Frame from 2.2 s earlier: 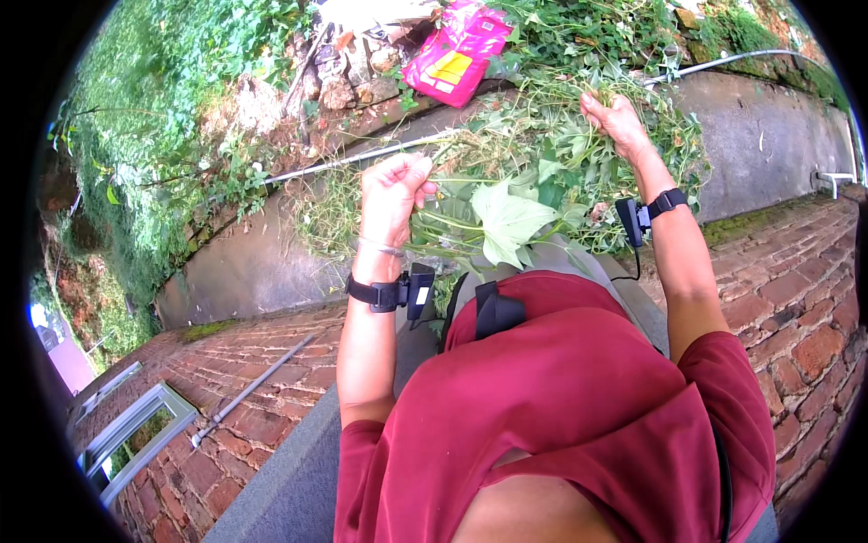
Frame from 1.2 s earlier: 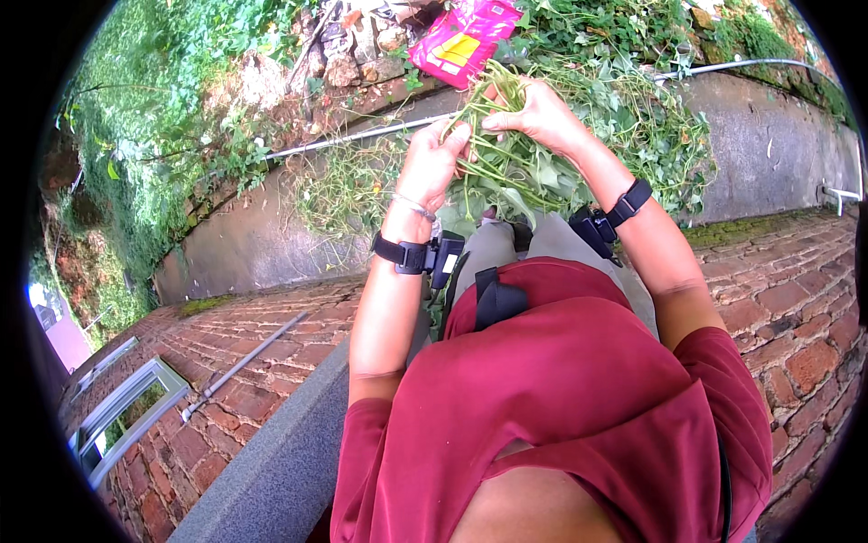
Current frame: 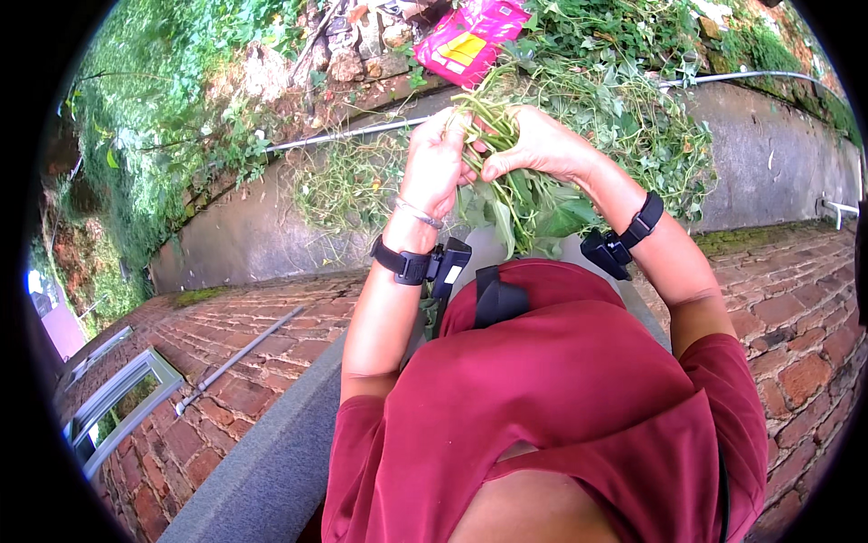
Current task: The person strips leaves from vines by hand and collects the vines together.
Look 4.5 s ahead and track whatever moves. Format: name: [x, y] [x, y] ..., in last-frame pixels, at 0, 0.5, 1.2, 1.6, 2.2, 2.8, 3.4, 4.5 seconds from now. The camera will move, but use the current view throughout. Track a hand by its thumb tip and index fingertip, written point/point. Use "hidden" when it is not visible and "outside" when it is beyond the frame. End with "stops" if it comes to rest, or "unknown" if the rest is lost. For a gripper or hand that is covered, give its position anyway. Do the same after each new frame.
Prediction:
bunch of leafy green stems: [519, 174] [527, 178] [535, 185] [604, 107] [529, 181] [529, 193] [622, 161] [425, 149]
long green vine: [468, 143] [477, 153] [476, 163] [450, 165] [448, 144] [451, 161] [383, 215] hidden
left hand: [465, 113]/[482, 123] [476, 130]/[484, 139] [484, 142]/[488, 167] [448, 138]/[457, 164] [431, 106]/[444, 124] [436, 141]/[455, 148] [369, 217]/[378, 229] [483, 186]/[428, 128]
right hand: [487, 173]/[473, 131] [497, 165]/[494, 148] [508, 172]/[502, 157] [597, 86]/[597, 86] [485, 166]/[476, 144] [517, 190]/[507, 178] [622, 140]/[623, 130] [443, 134]/[448, 133]

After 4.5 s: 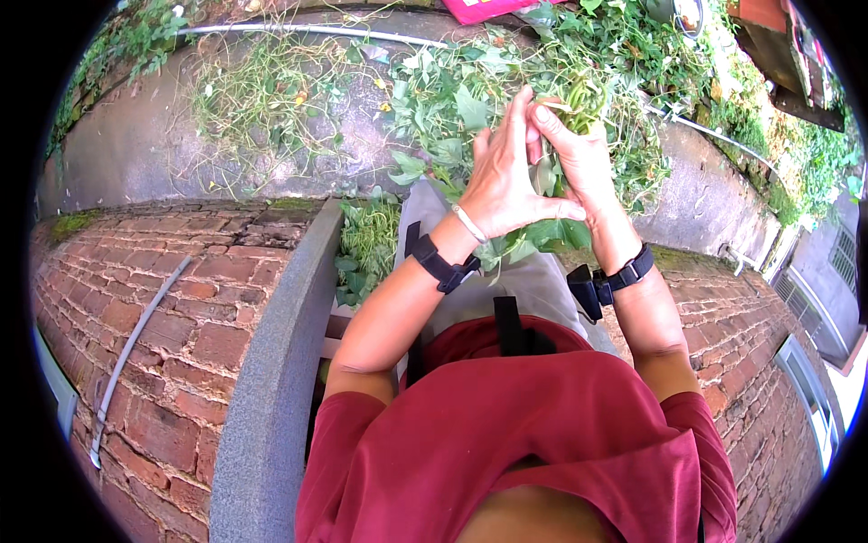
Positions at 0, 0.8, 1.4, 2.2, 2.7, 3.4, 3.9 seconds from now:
bunch of leafy green stems: [567, 156] [357, 268] [353, 273] [344, 260] [344, 260] hidden hidden
long yellowish leafy vine: hidden hidden hidden [483, 104] [516, 191] [564, 191] [559, 197]
left hand: [574, 214]/[516, 91] [387, 269]/[379, 251] [350, 268]/[347, 263] [370, 260]/[365, 256] [492, 197]/[508, 152] [574, 158]/[574, 155] [548, 124]/[553, 145]
right hand: [540, 114]/[537, 111] [499, 177]/[497, 167] [522, 178]/[527, 174] [482, 107]/[482, 107] [542, 205]/[539, 198] [581, 174]/[568, 146] [563, 205]/[545, 211]

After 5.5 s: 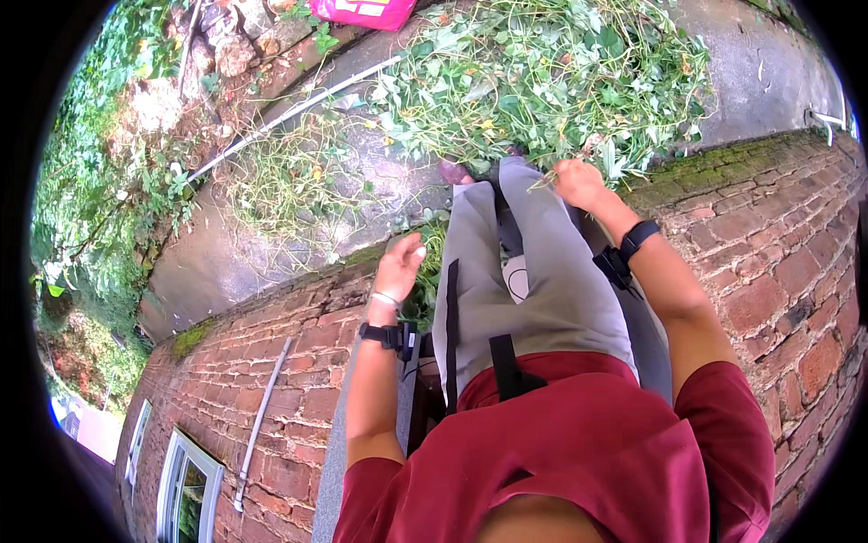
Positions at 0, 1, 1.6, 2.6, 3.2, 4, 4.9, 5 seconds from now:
long yellowish leafy vine: [559, 170] [545, 53] [513, 235] [368, 361] [363, 279] [302, 413] [328, 263] [352, 267]
small bunch of leaf stalks: hidden hidden hidden hidden hidden outside [413, 202] [434, 208]
left hand: [421, 252]/[417, 236] [432, 211]/[429, 196] [452, 143]/[480, 125] [392, 396]/[361, 302] [401, 398]/[417, 388] [266, 405]/[295, 381] [331, 250]/[338, 250] [373, 262]/[378, 270]
right hand: [562, 181]/[560, 176] [585, 105]/[543, 91] [619, 275]/[536, 289] [424, 362]/[384, 339] outside outside [366, 201]/[363, 209] [380, 195]/[352, 189]

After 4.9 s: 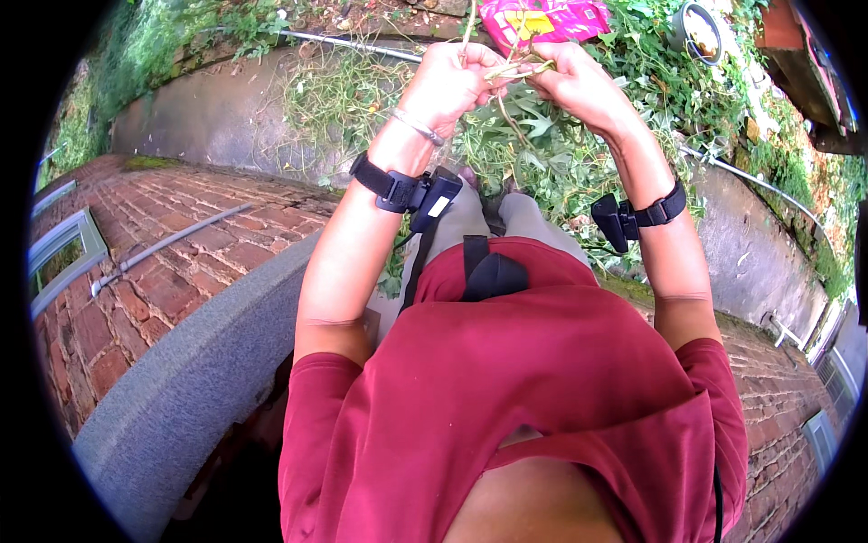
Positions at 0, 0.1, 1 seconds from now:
long yellowish leafy vine: [488, 79] [492, 91] [472, 157]
small bunch of leaf stalks: [542, 88] [543, 100] [511, 180]
left hand: [511, 69]/[511, 73] [519, 87]/[514, 94] [472, 120]/[480, 128]
right hand: [530, 72]/[518, 77] [533, 77]/[518, 69] [505, 173]/[493, 163]

